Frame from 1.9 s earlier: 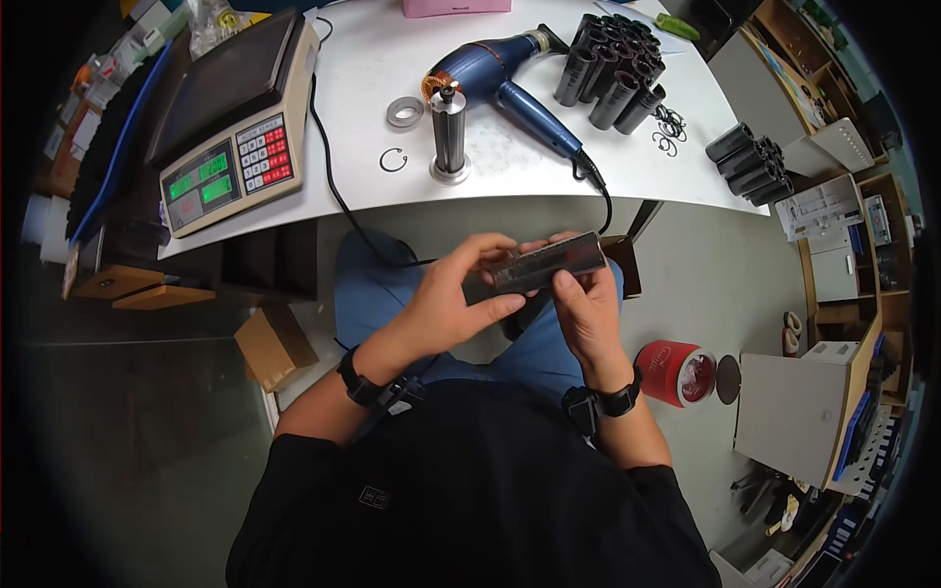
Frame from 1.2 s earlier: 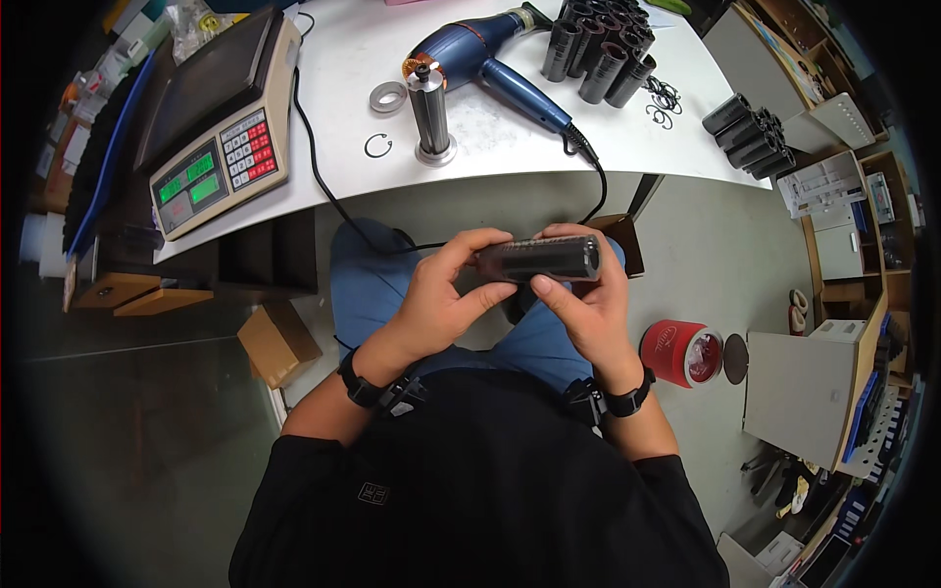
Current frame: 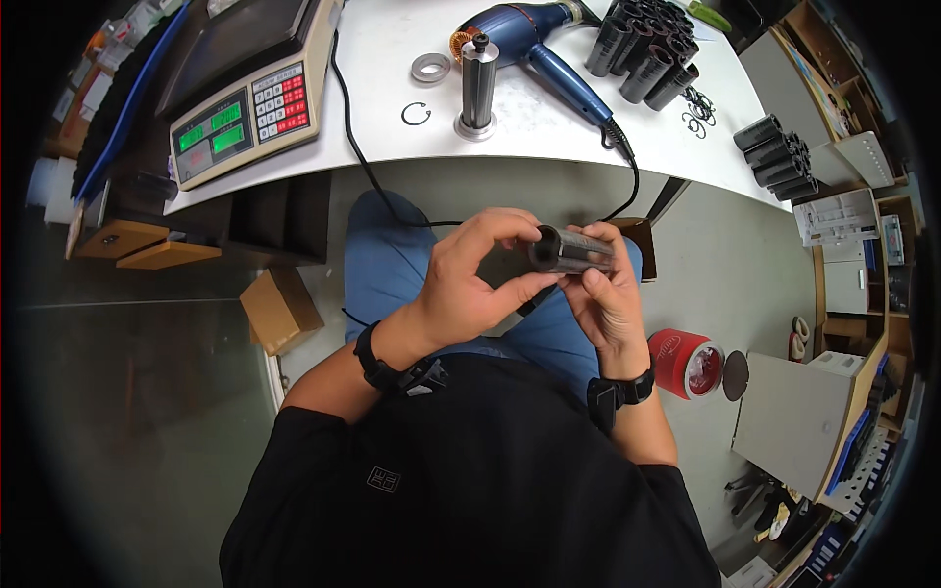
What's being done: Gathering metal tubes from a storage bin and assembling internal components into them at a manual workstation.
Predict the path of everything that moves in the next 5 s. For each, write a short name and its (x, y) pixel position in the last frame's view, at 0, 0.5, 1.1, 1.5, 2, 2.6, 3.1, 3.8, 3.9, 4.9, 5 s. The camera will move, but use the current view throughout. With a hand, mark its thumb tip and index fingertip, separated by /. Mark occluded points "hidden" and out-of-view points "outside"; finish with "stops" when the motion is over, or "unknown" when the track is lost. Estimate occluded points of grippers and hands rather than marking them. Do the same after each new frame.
black plastic sleeve tube: (572, 251) (561, 265) (561, 276) (559, 274) (564, 272) (560, 286) (559, 302) (557, 324) (562, 317) (563, 277) (563, 280)
left hand: (544, 280)/(534, 229) (564, 290)/(556, 243) (562, 293)/(568, 240) (543, 279)/(567, 251) (545, 302)/(549, 243) (538, 289)/(545, 261) (524, 284)/(522, 276) (535, 317)/(547, 309) (537, 311)/(549, 300) (539, 289)/(543, 282) (540, 288)/(543, 281)
right hand: (590, 269)/(590, 225) (596, 276)/(564, 228) (603, 264)/(557, 230) (593, 255)/(556, 226) (580, 289)/(569, 247) (561, 309)/(552, 269) (546, 310)/(545, 288) (534, 343)/(527, 318) (532, 335)/(526, 304) (535, 297)/(548, 248) (534, 299)/(545, 248)

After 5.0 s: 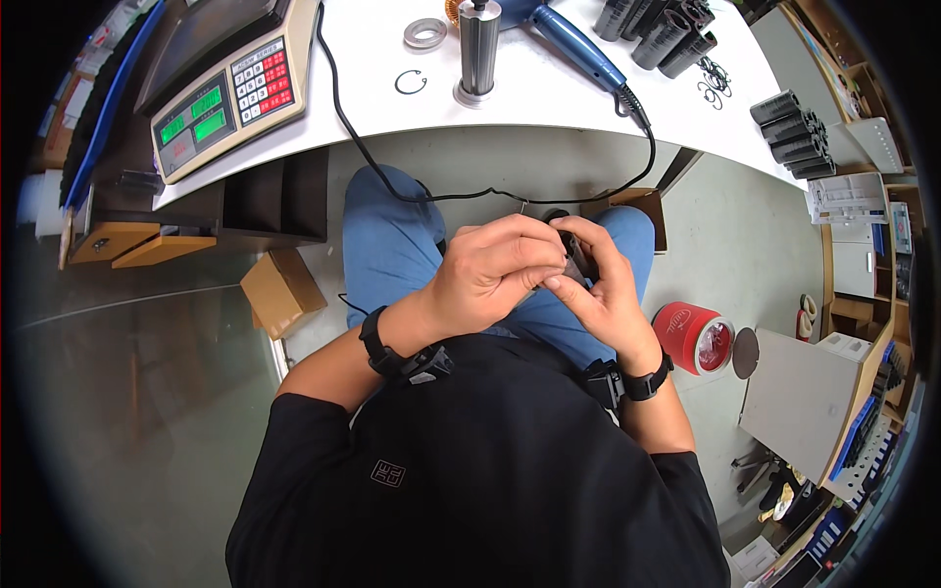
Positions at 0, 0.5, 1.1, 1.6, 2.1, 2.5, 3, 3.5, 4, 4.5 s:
black plastic sleeve tube: (576, 259) (576, 267) (580, 277) (570, 280) (573, 277) (569, 276) (573, 283) (578, 282) (599, 275) (623, 271)
ribbed silver metal cylinder: (478, 49) (478, 49) (478, 49) (478, 49) (478, 49) (478, 49) (478, 49) (478, 49) (477, 48) (557, 163)
left hand: (551, 268)/(555, 260) (553, 272)/(556, 272) (558, 291)/(560, 288) (529, 244)/(526, 244) (545, 250)/(542, 244) (548, 267)/(540, 264) (551, 258)/(549, 266) (560, 260)/(568, 252) (489, 79)/(466, 51) (518, 192)/(528, 139)
right hand: (545, 279)/(556, 223) (583, 256)/(563, 219) (583, 262)/(560, 241) (588, 284)/(553, 232) (578, 280)/(570, 244) (559, 286)/(570, 256) (566, 291)/(568, 253) (578, 292)/(569, 253) (597, 284)/(594, 250) (613, 280)/(618, 244)

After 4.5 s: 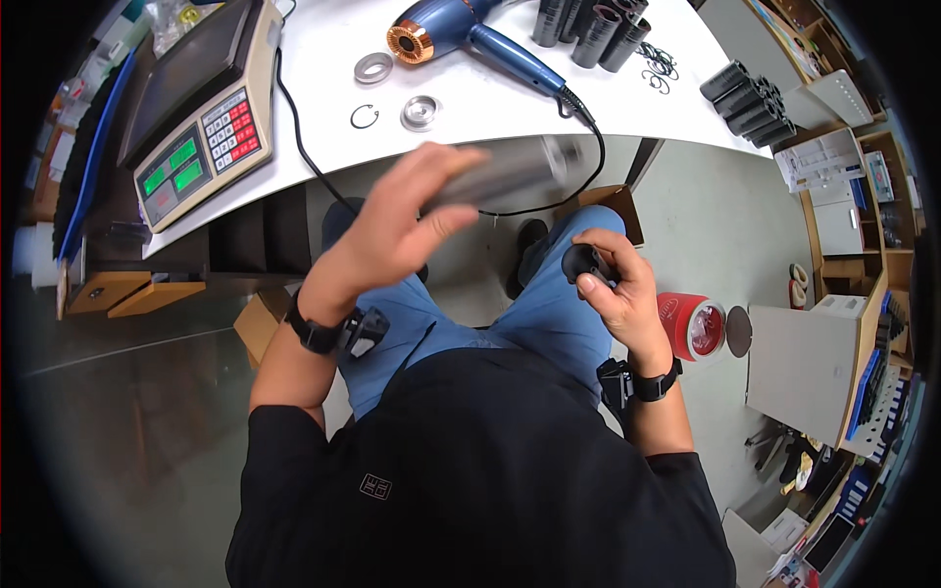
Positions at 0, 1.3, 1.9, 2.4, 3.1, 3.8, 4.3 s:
black plastic sleeve tube: (587, 266) (590, 277) (562, 272) (566, 173) (442, 54) (437, 71) (439, 67)
ribbed silver metal cylinder: (500, 172) (513, 261) (523, 261) (539, 183) (435, 66) stops
left hand: (468, 205)/(471, 153) (484, 279)/(507, 241) (517, 278)/(520, 241) (498, 218)/(496, 182) (439, 109)/(419, 97) (414, 127)/(405, 84) (421, 103)/(419, 87)
right hand: (577, 276)/(579, 241) (561, 291)/(571, 254) (556, 290)/(560, 245) (594, 155)/(601, 131) (420, 49)/(433, 9) (431, 76)/(420, 28) (437, 65)/(430, 23)

